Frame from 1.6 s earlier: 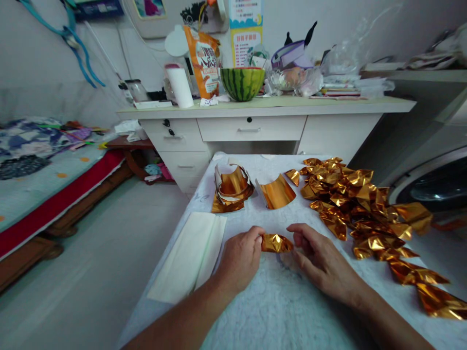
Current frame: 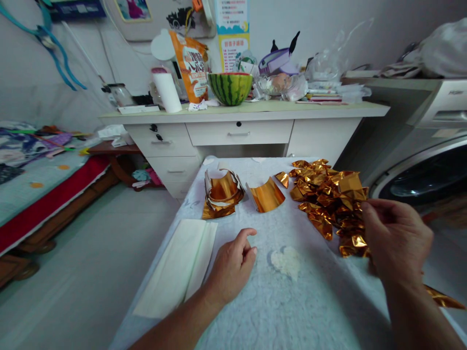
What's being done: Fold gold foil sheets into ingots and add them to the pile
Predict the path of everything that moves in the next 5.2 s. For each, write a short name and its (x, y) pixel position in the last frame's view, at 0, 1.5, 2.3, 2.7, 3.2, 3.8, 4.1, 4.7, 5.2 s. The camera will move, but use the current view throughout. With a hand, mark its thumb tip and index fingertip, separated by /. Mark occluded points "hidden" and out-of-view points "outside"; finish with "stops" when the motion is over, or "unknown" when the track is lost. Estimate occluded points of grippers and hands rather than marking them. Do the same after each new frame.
gold foil sheet with white back: (266, 195) (266, 195) (268, 192) (273, 192) (276, 201) (275, 225) (272, 235) (267, 244) (267, 250)
left hand: (252, 249)/(257, 235) (255, 255)/(263, 252) (255, 257)/(263, 257) (255, 257)/(262, 257) (255, 254)/(260, 250) (245, 246)/(237, 215) (241, 249)/(251, 222) (252, 265)/(260, 267) (251, 266)/(253, 270)
right hand: (366, 206)/(367, 203) (286, 213)/(288, 209) (289, 191)/(289, 200) (298, 190)/(295, 195) (307, 210)/(303, 209) (299, 237)/(295, 236) (299, 250)/(291, 250) (299, 264)/(294, 264) (289, 251)/(291, 258)

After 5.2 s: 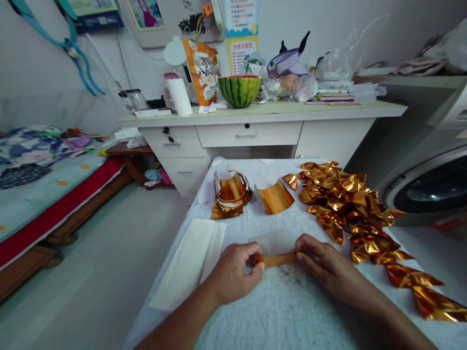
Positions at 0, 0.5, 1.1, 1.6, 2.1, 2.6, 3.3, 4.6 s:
left hand: (259, 267)/(261, 271) (260, 258)/(256, 263) (252, 255)/(254, 245) (254, 253)/(256, 247) (259, 254)/(261, 247) (263, 253)/(259, 249) (262, 249)/(262, 250) (260, 248)/(263, 252)
right hand: (298, 254)/(300, 261) (293, 252)/(288, 238) (292, 255)/(288, 236) (291, 254)/(287, 236) (291, 249)/(291, 250) (292, 248)/(296, 254) (292, 247)/(296, 255) (292, 246)/(294, 237)

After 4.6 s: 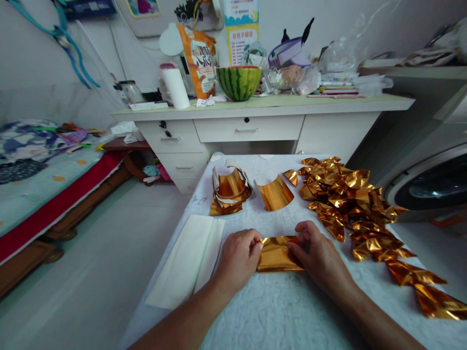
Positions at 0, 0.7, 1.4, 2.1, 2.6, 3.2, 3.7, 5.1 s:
left hand: (259, 245)/(262, 248) (258, 246)/(265, 246) (265, 255)/(269, 256) (260, 271)/(268, 257) (259, 272)/(269, 257) (259, 272)/(268, 257) (265, 281)/(269, 258) (261, 259)/(260, 268)
right hand: (292, 243)/(294, 234) (289, 243)/(288, 248) (281, 252)/(283, 253) (266, 265)/(280, 251) (286, 265)/(292, 251) (308, 262)/(301, 243) (304, 271)/(298, 263) (292, 257)/(293, 265)

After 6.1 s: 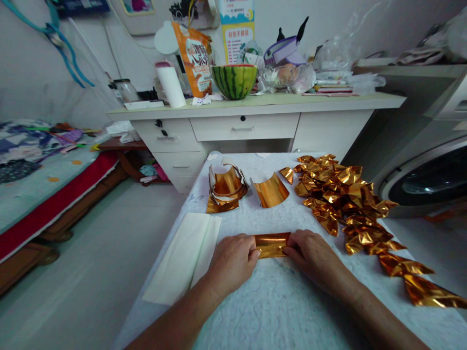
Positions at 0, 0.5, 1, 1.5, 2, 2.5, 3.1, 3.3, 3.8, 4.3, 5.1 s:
left hand: (255, 251)/(252, 257) (253, 253)/(256, 247) (251, 253)/(257, 255) (250, 255)/(254, 255) (251, 254)/(256, 254) (252, 255)/(258, 258) (256, 254)/(258, 257) (257, 254)/(258, 257) (256, 255)/(256, 257) (255, 255)/(256, 257) (253, 254)/(256, 234)
right hand: (286, 247)/(291, 254) (289, 248)/(289, 247) (283, 250)/(278, 256) (274, 251)/(275, 253) (275, 251)/(276, 251) (268, 248)/(274, 248) (266, 249)/(275, 249) (266, 249)/(276, 248) (279, 249)/(284, 240) (296, 247)/(292, 232) (294, 246)/(290, 242)

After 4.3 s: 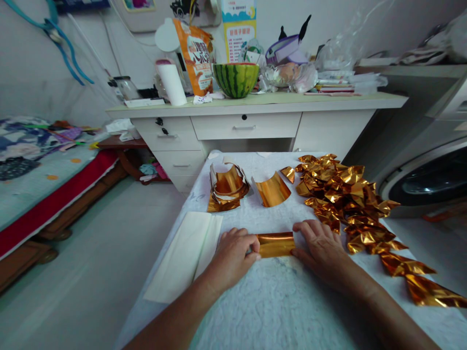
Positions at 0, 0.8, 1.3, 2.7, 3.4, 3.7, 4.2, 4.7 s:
gold foil sheet with white back: (275, 245) (273, 245) (274, 244) (269, 231) (256, 242) (258, 240) (270, 236) (270, 241)
left hand: (256, 254)/(257, 256) (255, 253)/(257, 233) (257, 251)/(257, 252) (271, 256)/(279, 239) (264, 240)/(257, 245) (255, 240)/(254, 248) (252, 237)/(248, 247) (250, 237)/(247, 224)
right hand: (297, 246)/(293, 232) (296, 245)/(291, 242) (297, 242)/(293, 245) (286, 236)/(288, 242) (278, 262)/(261, 243) (280, 257)/(265, 245) (291, 230)/(284, 225) (288, 233)/(296, 236)

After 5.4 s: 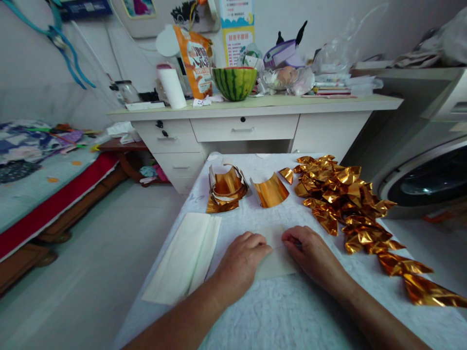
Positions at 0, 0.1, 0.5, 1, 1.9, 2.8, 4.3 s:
gold foil sheet with white back: (275, 253) (276, 253) (277, 251) (277, 249) (274, 243) (273, 244) (276, 246)
left hand: (259, 254)/(275, 254) (259, 254)/(275, 253) (276, 282)/(279, 251) (275, 271)/(279, 251) (261, 250)/(266, 248) (256, 252)/(264, 251) (262, 251)/(277, 245)
right hand: (290, 243)/(283, 245) (296, 246)/(283, 242) (304, 257)/(284, 249) (302, 261)/(287, 258) (286, 242)/(292, 248) (283, 243)/(286, 236) (288, 240)/(282, 228)

